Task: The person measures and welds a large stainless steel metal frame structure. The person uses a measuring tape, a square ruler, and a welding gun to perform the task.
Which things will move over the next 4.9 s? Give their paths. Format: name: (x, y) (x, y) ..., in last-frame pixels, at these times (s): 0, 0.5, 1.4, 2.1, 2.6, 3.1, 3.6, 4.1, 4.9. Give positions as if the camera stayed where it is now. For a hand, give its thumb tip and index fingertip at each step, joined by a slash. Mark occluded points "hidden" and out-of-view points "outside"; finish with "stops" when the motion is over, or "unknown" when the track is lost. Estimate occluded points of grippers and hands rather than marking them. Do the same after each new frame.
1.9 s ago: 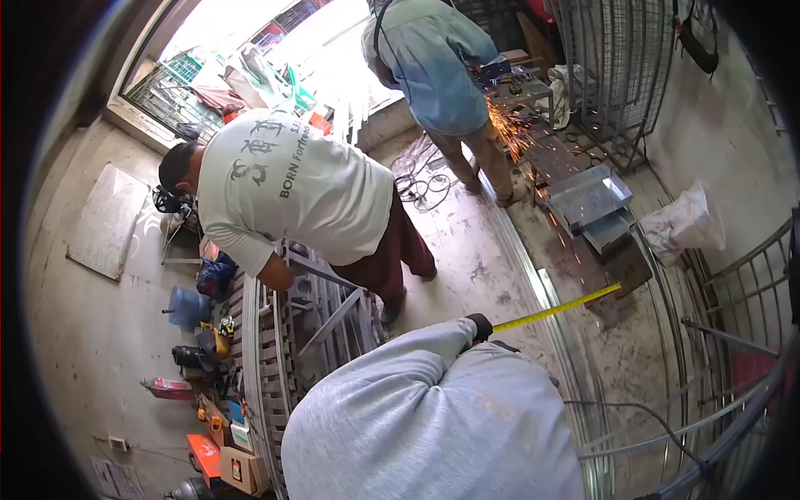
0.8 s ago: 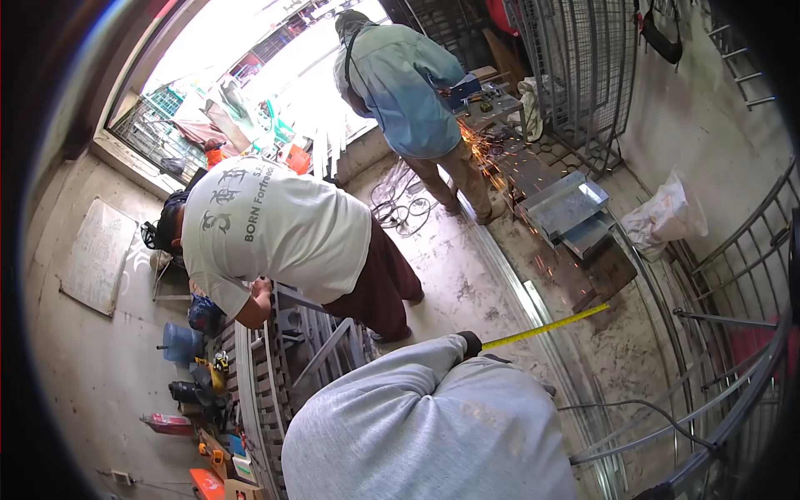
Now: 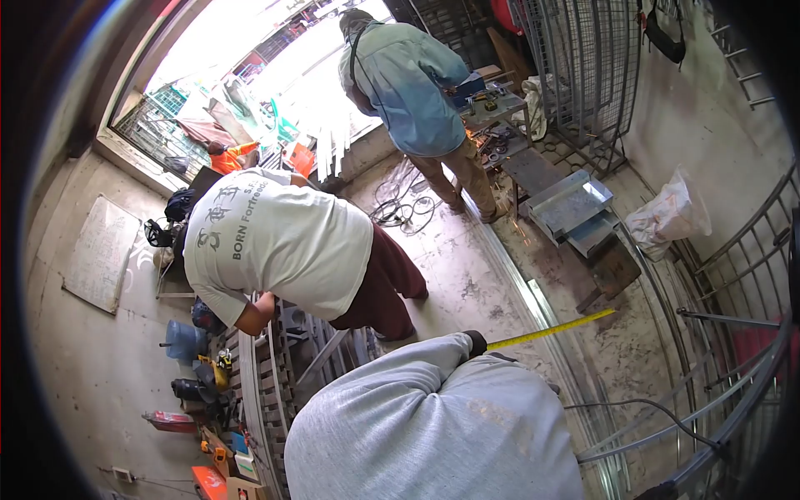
orange tape measure with yellow blade: (491, 346) (490, 346) (502, 350) (497, 350) (520, 350) (534, 348) (526, 349) stops
black welding gun with cable: hidden (699, 463) (712, 464) (708, 477) hidden outside outside outside outside
left hand: (476, 356)/(474, 354) (475, 356)/(473, 353) (509, 349)/(503, 348) (500, 333)/(494, 332) (526, 352)/(521, 350) (534, 354)/(530, 351) (528, 349)/(524, 346) (521, 345)/(517, 342) (528, 354)/(533, 353)
right hand: (673, 475)/(683, 482) (664, 487)/(679, 490) (729, 459)/(716, 479) unknown

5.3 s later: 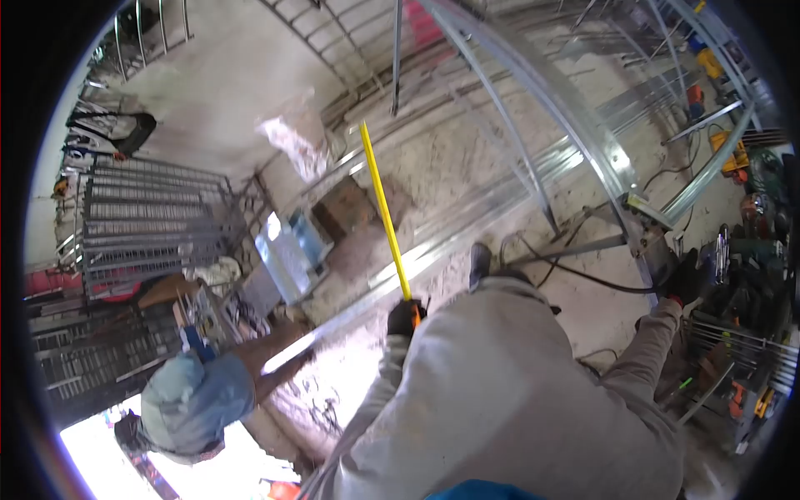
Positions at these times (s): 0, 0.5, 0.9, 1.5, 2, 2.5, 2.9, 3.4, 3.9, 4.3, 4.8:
orange tape measure with yellow blade: (415, 316) (398, 266) (387, 206) (363, 10) outside outside outside outside outside stops
black L-shaped square ruler: (465, 7) (465, 7) (465, 7) (465, 7) (465, 7) (465, 7) outside outside outside stops
left hand: (420, 305)/(420, 306) (390, 241)/(399, 242) (377, 182)/(390, 189) outside outside outside outside outside outside outside outside
right hand: (688, 251)/(701, 252) (656, 173)/(669, 159) (636, 126)/(646, 113) (704, 225)/(715, 235) (666, 186)/(679, 187) outside outside outside outside outside outside

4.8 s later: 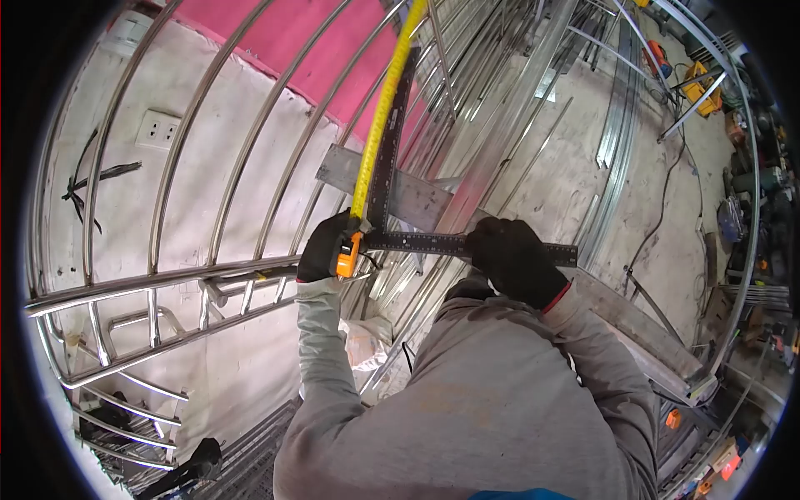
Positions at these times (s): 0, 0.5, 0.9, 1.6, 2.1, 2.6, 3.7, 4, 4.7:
orange tape measure with yellow blade: (349, 255) (358, 272) (368, 286) (344, 248) (326, 239) (465, 215) (406, 170) (396, 174) (375, 107)
black L-shaped square ruler: (385, 239) (394, 252) (400, 267) (378, 234) (382, 232) (499, 157) stops
left hand: (354, 218)/(365, 224) (366, 239)/(373, 245) (376, 256)/(384, 262) (352, 216)/(360, 222) (335, 209)/(341, 216) (471, 191)/(459, 196) (437, 160)/(434, 162) (430, 155)/(431, 157) (420, 108)/(419, 102)
right hand: (478, 259)/(474, 250) (489, 264)/(487, 257) (499, 287)/(500, 271) (475, 261)/(471, 249) (497, 263)/(497, 244) (627, 244)/(611, 232) (687, 325)/(685, 316) (679, 322)/(679, 313) (658, 362)/(665, 357)

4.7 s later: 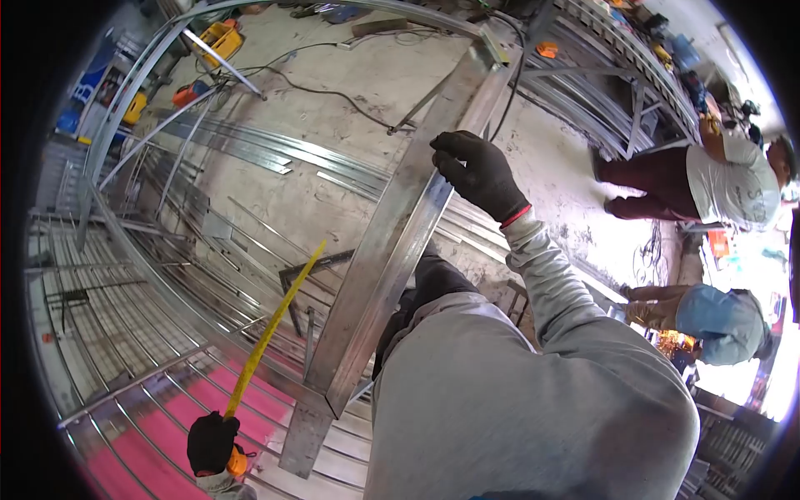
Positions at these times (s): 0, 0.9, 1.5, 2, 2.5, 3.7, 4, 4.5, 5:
orange tape measure with yellow blade: (235, 460) (483, 353) (542, 324) (488, 279) (490, 263) (510, 293) (549, 329) (541, 324) (551, 330)
black L-shaped square ruler: (290, 272) (290, 272) (290, 272) (290, 272) (325, 261) (431, 218) (491, 245) (660, 240) outside
left hand: (230, 427)/(226, 427) (471, 307)/(472, 309) (504, 305)/(498, 293) (363, 278)/(361, 275) (360, 259)/(356, 260) (428, 283)/(417, 281) (468, 305)/(453, 298) (552, 343)/(548, 312) (437, 102)/(414, 98)
right hand: (442, 160)/(438, 145) (538, 262)/(487, 254) (553, 311)/(536, 301) (498, 269)/(488, 267) (496, 252)/(487, 251) (520, 286)/(512, 281) (561, 318)/(552, 313) (553, 310)/(544, 309) (567, 319)/(558, 316)

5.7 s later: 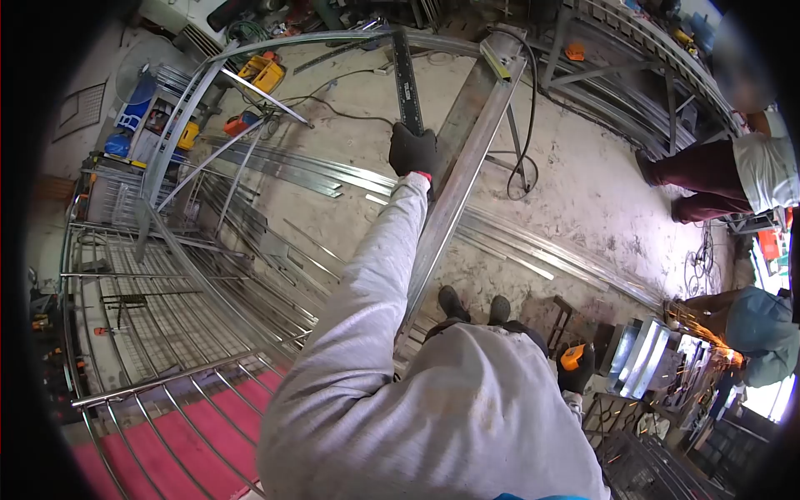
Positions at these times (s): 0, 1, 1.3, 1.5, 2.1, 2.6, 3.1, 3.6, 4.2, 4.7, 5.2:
orange tape measure with yellow blade: (572, 357) (570, 357) (581, 321) (537, 284) (422, 419) (346, 486) (298, 403) (283, 454) (274, 451) (290, 449) (289, 448)
black L-shaped square ruler: (401, 52) (423, 44) (423, 51) (414, 78) stops
left hand: (428, 132)/(408, 132) (440, 118)/(416, 119) (424, 114)/(399, 114) (527, 287)/(527, 219) (442, 425)/(412, 393) (363, 476)/(363, 476) (298, 412)/(297, 405) (301, 448)/(298, 449) (286, 444)/(285, 445) (300, 441)/(298, 436) (302, 436)/(301, 428)
right hand: (571, 348)/(581, 344) (578, 347)/(581, 343) (601, 313)/(592, 294) (561, 275)/(542, 251) (447, 327)/(430, 323) (451, 50)/(427, 63) (377, 193)/(377, 204) (408, 141)/(415, 156) (410, 153)/(414, 162) (414, 167)/(418, 155) (350, 306)/(330, 299)

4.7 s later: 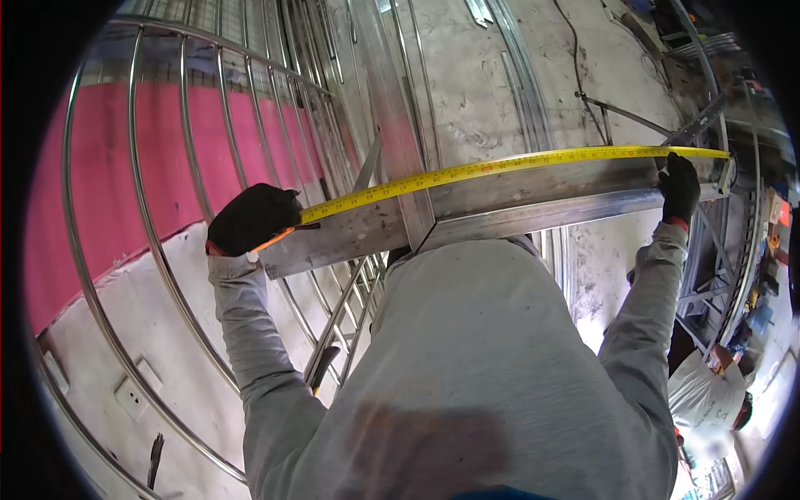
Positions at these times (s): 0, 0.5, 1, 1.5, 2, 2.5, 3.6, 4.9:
orange tape measure with yellow blade: (275, 235) (282, 235) (284, 231) (287, 229) (296, 232) (297, 235) (307, 209) (345, 190)
left hand: (288, 227)/(293, 218) (296, 220)/(306, 209) (304, 216)/(312, 206) (304, 213)/(313, 205) (299, 210)/(300, 205) (303, 207)/(294, 209) (327, 192)/(335, 184) (364, 175)/(370, 164)
right hand: (667, 158)/(671, 154) (566, 169)/(565, 142) (562, 169)/(560, 149) (561, 167)/(559, 148) (569, 167)/(569, 154) (564, 164)/(564, 149) (513, 166)/(503, 129) (432, 172)/(414, 163)

